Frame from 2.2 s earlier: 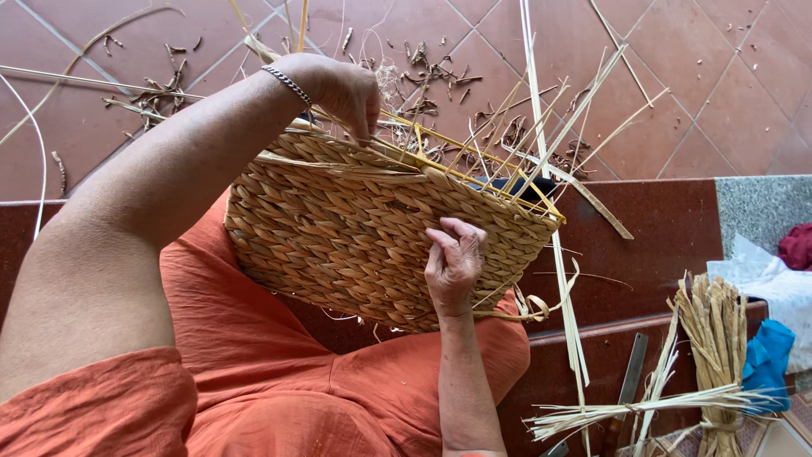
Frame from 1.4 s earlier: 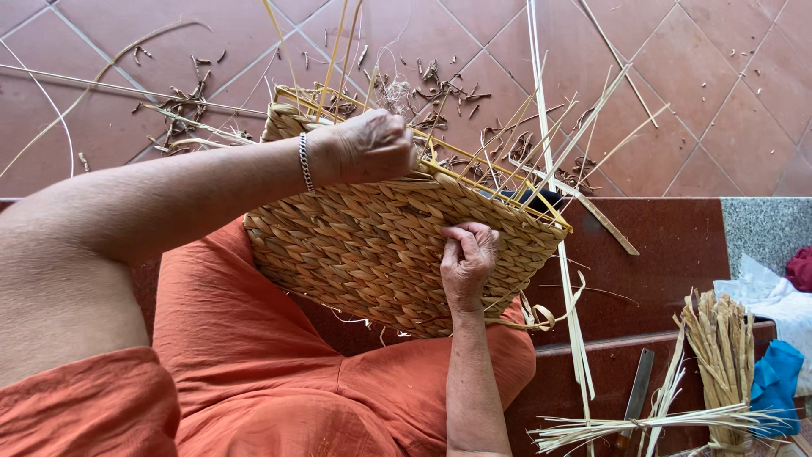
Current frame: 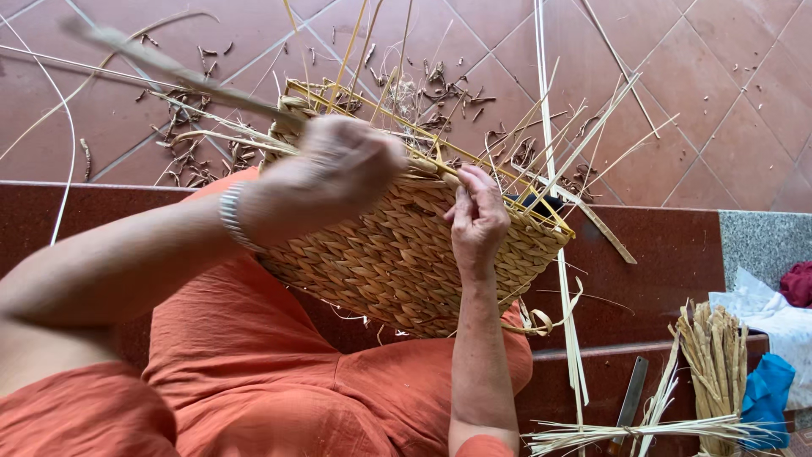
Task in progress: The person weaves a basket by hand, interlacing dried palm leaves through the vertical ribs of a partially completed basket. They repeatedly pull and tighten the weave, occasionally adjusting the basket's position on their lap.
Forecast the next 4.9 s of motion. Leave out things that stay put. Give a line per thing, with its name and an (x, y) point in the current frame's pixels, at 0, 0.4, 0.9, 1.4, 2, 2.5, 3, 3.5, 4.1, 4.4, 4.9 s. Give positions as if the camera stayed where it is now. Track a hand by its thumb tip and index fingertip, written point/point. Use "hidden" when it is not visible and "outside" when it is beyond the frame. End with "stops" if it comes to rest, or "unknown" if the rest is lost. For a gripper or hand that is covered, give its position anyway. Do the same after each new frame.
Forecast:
left hand: (374, 153)/(368, 151) (356, 219)/(345, 227) (322, 145)/(312, 144) (361, 209)/(355, 178) (364, 146)/(373, 130) (423, 149)/(428, 142) (408, 117)/(416, 134) (414, 199)/(427, 190) (379, 166)/(378, 155) (352, 173)/(349, 172) (306, 149)/(305, 122)
right hand: (457, 188)/(458, 176) (449, 167)/(450, 161) (447, 171)/(448, 160) (446, 168)/(452, 163) (432, 173)/(435, 166) (448, 170)/(445, 165) (438, 175)/(441, 165) (440, 165)/(443, 155) (433, 162)/(436, 161) (437, 155)/(445, 151) (430, 151)/(430, 150)

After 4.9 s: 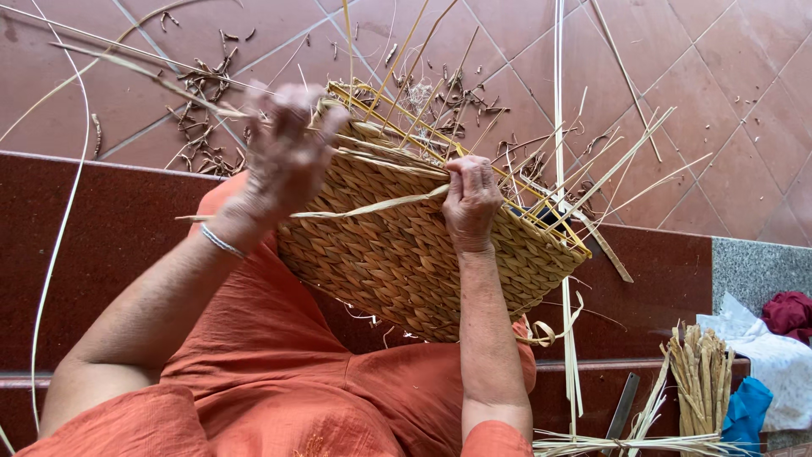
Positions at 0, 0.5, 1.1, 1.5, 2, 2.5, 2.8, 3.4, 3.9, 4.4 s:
left hand: (334, 154)/(335, 127) (394, 163)/(401, 156) (447, 151)/(436, 151) (420, 169)/(425, 156) (375, 150)/(367, 147) (394, 188)/(385, 168) (384, 162)/(387, 152) (420, 147)/(415, 140) (388, 148)/(408, 158) (380, 145)/(386, 131)
right hand: (451, 163)/(452, 164) (446, 173)/(446, 165) (455, 169)/(455, 162) (445, 165)/(443, 162) (449, 157)/(454, 161) (441, 152)/(442, 147) (435, 174)/(435, 156) (442, 160)/(439, 152) (430, 150)/(433, 143) (424, 150)/(428, 152)

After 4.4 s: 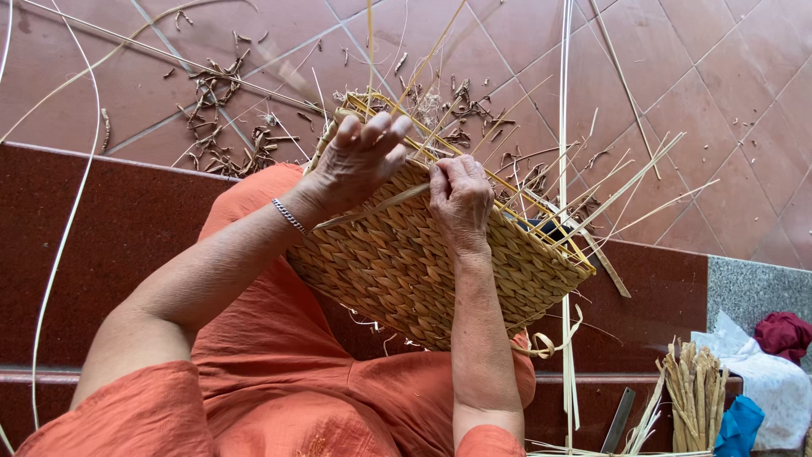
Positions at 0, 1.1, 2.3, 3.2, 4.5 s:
partly woven basket with yellow wire frame: (429, 234) (415, 240) (433, 258) stops
left hand: (389, 160)/(396, 147) (348, 148)/(310, 143) (362, 178)/(323, 167) (344, 158)/(333, 150) (440, 178)/(429, 177)
right hand: (433, 166)/(437, 168) (567, 279)/(566, 276) (486, 232)/(489, 221) (443, 203)/(450, 199) (442, 198)/(443, 191)

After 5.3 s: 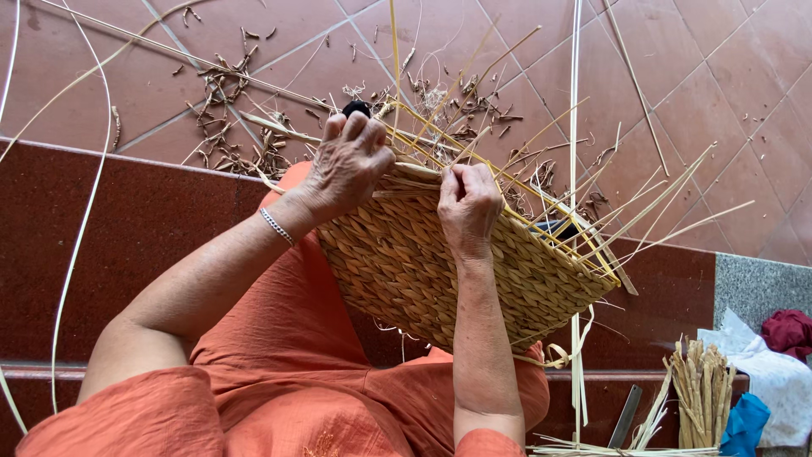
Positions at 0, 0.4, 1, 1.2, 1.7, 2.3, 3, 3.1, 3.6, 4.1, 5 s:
partly woven basket with yellow wire frame: (454, 241) (459, 241) (459, 241) (456, 241) (459, 244) (454, 247) (394, 243) (394, 240) (438, 256) stops
single dried palm leaf strip: (556, 357) (556, 357) (556, 357) (556, 357) (556, 357) (556, 357) (530, 371) (529, 367) (510, 375) (415, 315) (267, 205)
left hand: (383, 160)/(384, 159) (389, 189)/(393, 175) (418, 171)/(423, 159) (433, 146)/(431, 138) (400, 179)/(415, 170) (375, 154)/(360, 140) (309, 143)/(304, 135) (305, 139)/(304, 130) (416, 377)/(424, 364) (366, 227)/(385, 229) (249, 173)/(273, 174)
right hand: (447, 168)/(452, 171) (439, 166)/(433, 159) (437, 170)/(439, 166) (441, 167)/(443, 159) (426, 163)/(427, 161) (426, 163)/(437, 154) (546, 375)/(549, 353) (540, 374)/(540, 354) (517, 390)/(522, 382) (459, 370)/(461, 358) (385, 322)/(386, 292)

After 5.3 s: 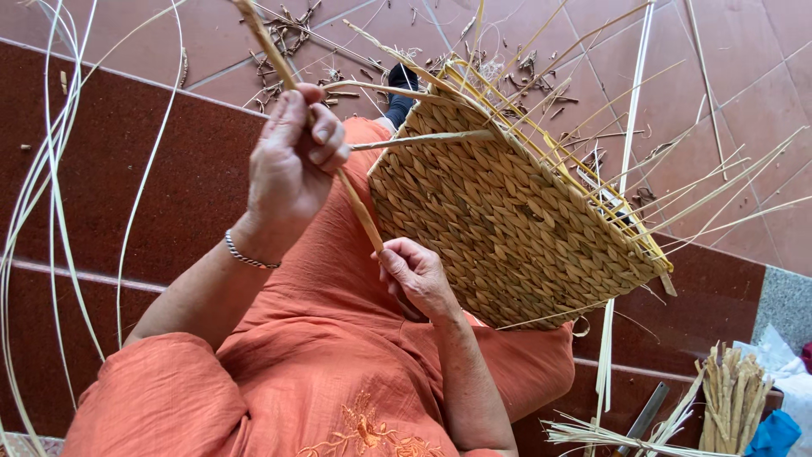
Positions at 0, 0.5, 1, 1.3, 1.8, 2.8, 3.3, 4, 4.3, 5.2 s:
single dried palm leaf strip: (327, 150) (373, 184) (336, 78) (383, 84) (498, 155) hidden hidden hidden hidden hidden
left hand: (290, 93)/(316, 98) (363, 178)/(360, 152) (400, 120)/(406, 101) (465, 132)/(473, 117) (486, 160)/(484, 149) (447, 146)/(451, 132) (415, 99)/(396, 108) (487, 120)/(499, 100) (468, 119)/(471, 122) (426, 122)/(421, 123)
right hand: (386, 250)/(378, 251) (407, 222)/(420, 214) (510, 154)/(521, 142) (502, 150)/(510, 144) (499, 164)/(501, 158) (498, 136)/(490, 126) (487, 154)/(485, 131) (498, 142)/(494, 135) (493, 138)/(493, 132) (486, 129)/(487, 132)

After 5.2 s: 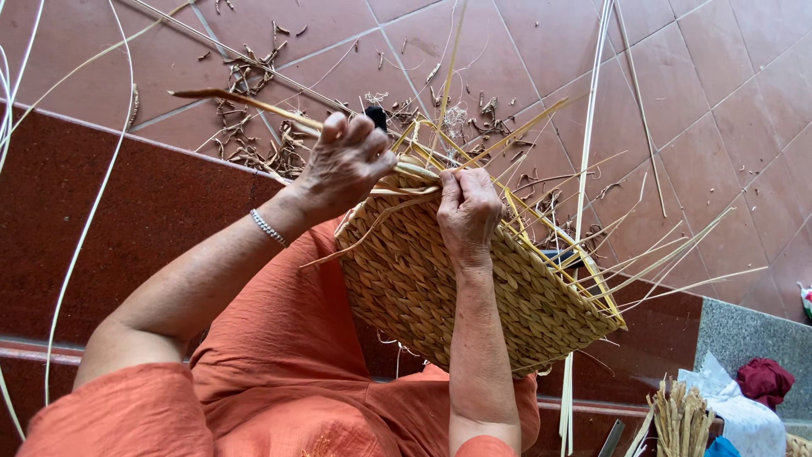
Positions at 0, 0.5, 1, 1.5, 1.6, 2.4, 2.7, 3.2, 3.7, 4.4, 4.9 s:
left hand: (391, 162)/(385, 162) (395, 207)/(392, 180) (387, 181)/(396, 169) (433, 146)/(433, 132) (427, 136)/(427, 145) (399, 156)/(402, 135) (397, 161)/(384, 155) (390, 162)/(377, 162) (382, 210)/(384, 172) (378, 132)/(373, 126) (413, 166)/(420, 156)
right hand: (446, 171)/(447, 173) (440, 165)/(440, 160) (432, 172)/(435, 165) (443, 171)/(442, 162) (440, 170)/(442, 163) (442, 158)/(441, 164) (424, 174)/(430, 165) (432, 156)/(442, 162) (433, 153)/(435, 152) (411, 172)/(413, 160) (410, 187)/(415, 163)

